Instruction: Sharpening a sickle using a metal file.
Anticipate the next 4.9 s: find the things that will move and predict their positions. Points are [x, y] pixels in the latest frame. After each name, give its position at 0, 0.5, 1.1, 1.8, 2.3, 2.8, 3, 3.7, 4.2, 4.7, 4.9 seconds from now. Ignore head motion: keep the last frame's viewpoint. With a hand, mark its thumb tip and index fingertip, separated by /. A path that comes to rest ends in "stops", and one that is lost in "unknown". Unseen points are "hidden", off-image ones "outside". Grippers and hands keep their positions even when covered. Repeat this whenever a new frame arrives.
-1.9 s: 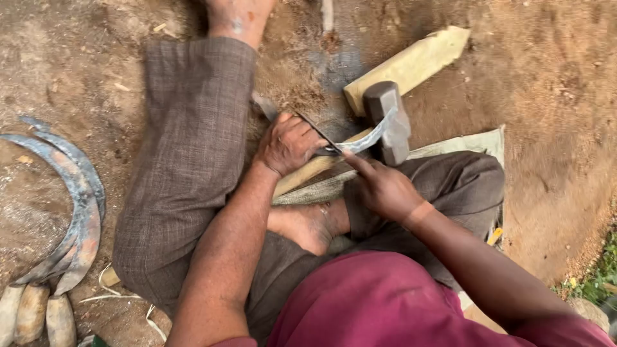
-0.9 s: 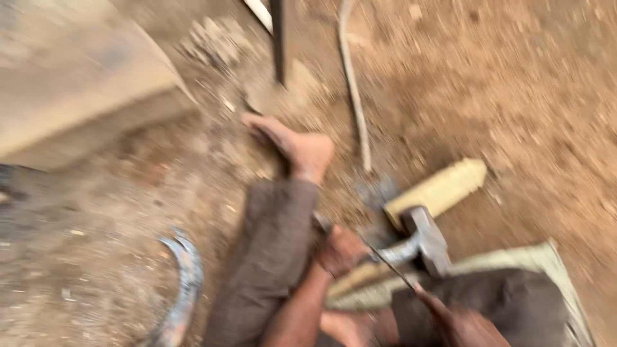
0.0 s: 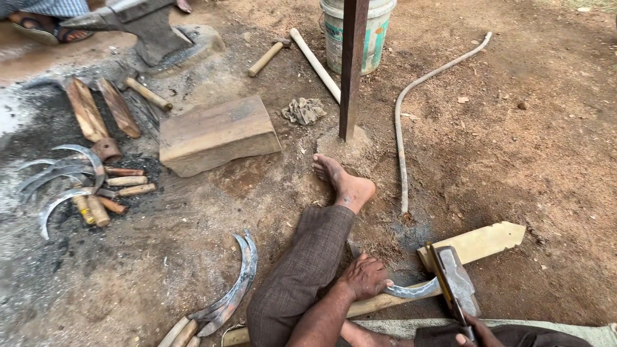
metal file: [446, 287] [476, 267] [475, 244] [469, 234] [464, 237] [456, 240] [456, 244] [440, 263] [421, 257] [408, 265] [408, 266]
curved sickle blade without handle: [393, 289] [396, 277] [396, 277] [396, 277] [396, 277] [396, 277] [396, 277] [396, 277] [388, 261] [393, 266] [393, 266]
bunch of three wooden-handled sickles: [225, 304] [225, 304] [236, 298] [240, 302] [249, 277] [255, 256] [248, 244] stops
left hand: [390, 286]/[382, 283] [290, 261]/[287, 249] [250, 331]/[236, 311] [223, 344]/[197, 312] [227, 322]/[202, 286] [268, 293]/[236, 269] [257, 303]/[217, 276] [273, 275]/[266, 290] [389, 245]/[382, 248] [395, 258]/[382, 255] [394, 260]/[381, 256]
right hand: [456, 335]/[459, 311] [471, 308]/[477, 290] [474, 290]/[475, 270] [472, 279]/[475, 264] [467, 281]/[472, 263] [460, 281]/[467, 261] [461, 290]/[468, 270] [455, 311]/[458, 284] [443, 295]/[442, 267] [433, 299]/[426, 275] [433, 302]/[426, 276]

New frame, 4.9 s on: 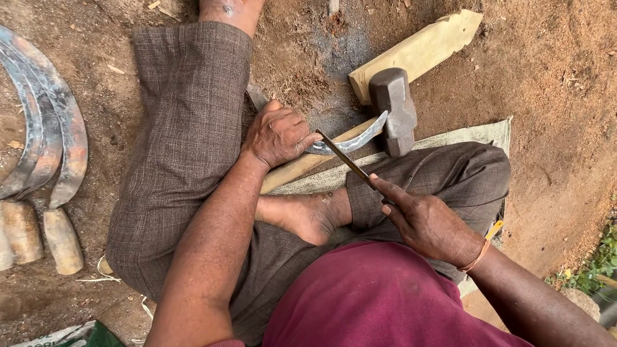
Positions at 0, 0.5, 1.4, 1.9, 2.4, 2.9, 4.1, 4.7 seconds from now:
metal file: [346, 160] [341, 156] [338, 152] [303, 124] [350, 163] [335, 154] [343, 159] [347, 159]
right hand: [383, 211]/[371, 170] [379, 211]/[370, 177] [371, 199]/[360, 162] [340, 168]/[328, 137] [383, 216]/[372, 172] [368, 206]/[361, 172] [381, 214]/[372, 176] [378, 209]/[367, 168]

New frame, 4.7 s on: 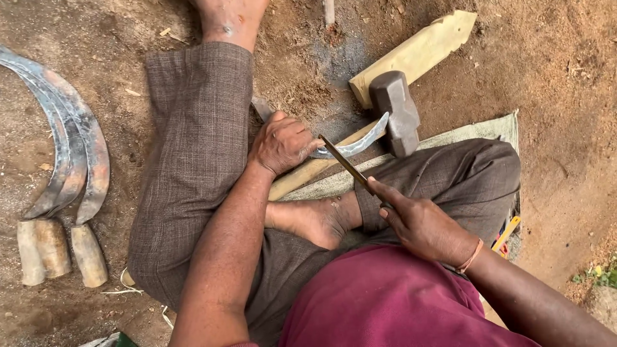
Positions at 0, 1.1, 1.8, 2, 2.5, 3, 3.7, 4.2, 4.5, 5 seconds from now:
metal file: [347, 164] [347, 165] [342, 170] [304, 131] [343, 163] [337, 161] [351, 165] [348, 165] [321, 125] [351, 162]
right hand: [380, 212]/[367, 172] [380, 214]/[371, 175] [379, 224]/[371, 187] [343, 174]/[334, 141] [377, 215]/[368, 175] [371, 210]/[360, 173] [389, 208]/[373, 171] [392, 215]/[376, 180] [354, 169]/[342, 135] [392, 213]/[377, 171]

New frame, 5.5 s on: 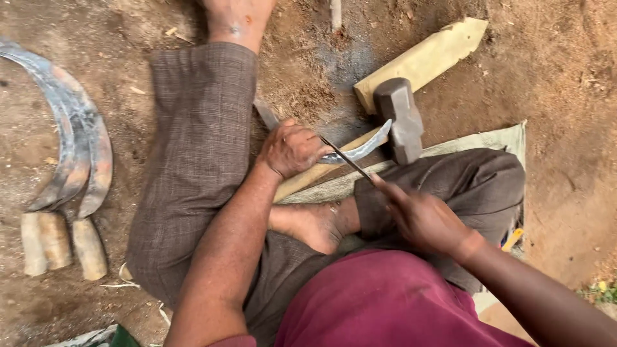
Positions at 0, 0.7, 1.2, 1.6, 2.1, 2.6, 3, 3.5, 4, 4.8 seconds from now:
metal file: [347, 159] [352, 164] [330, 138] [357, 165] [331, 145] [349, 142] [350, 162] [320, 132] [352, 166] [316, 133]
right hand: [386, 206]/[374, 172] [389, 209]/[375, 171] [370, 184]/[358, 151] [391, 213]/[381, 173] [368, 196]/[359, 161] [379, 188]/[370, 150] [386, 210]/[372, 167] [360, 180]/[347, 145] [386, 216]/[374, 174] [355, 184]/[344, 149]

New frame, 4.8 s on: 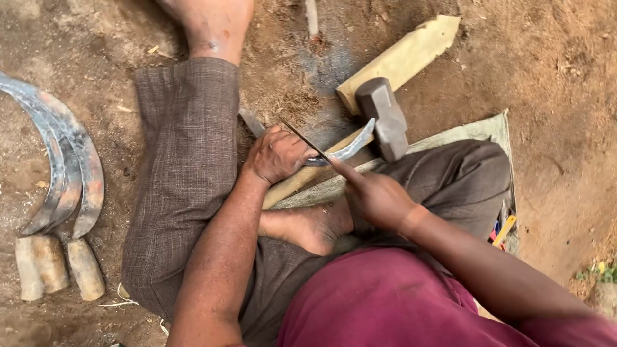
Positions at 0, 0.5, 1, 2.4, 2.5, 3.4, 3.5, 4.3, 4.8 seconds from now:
metal file: [308, 142] [333, 122] [347, 164] [339, 167] [339, 166] [340, 147] [339, 165] [336, 170] [342, 172]
right hand: [348, 190]/[335, 156] [367, 177]/[359, 140] [388, 205]/[370, 170] [379, 210]/[363, 173] [376, 210]/[361, 171] [374, 187]/[365, 149] [377, 203]/[363, 169] [378, 219]/[364, 184] [376, 215]/[364, 181]

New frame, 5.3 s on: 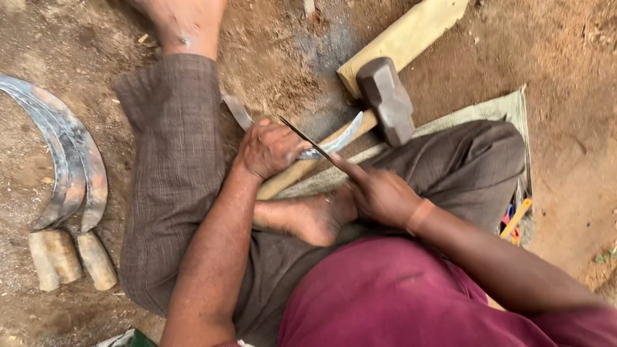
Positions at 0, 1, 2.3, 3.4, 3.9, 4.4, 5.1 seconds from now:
metal file: [308, 139] [316, 143] [305, 138] [295, 139] [290, 134] [337, 165] [321, 138]
right hand: [347, 189]/[336, 154] [354, 188]/[338, 150] [347, 186]/[333, 151] [337, 181]/[322, 151] [336, 171]/[318, 137] [377, 212]/[360, 172] [356, 182]/[343, 145]

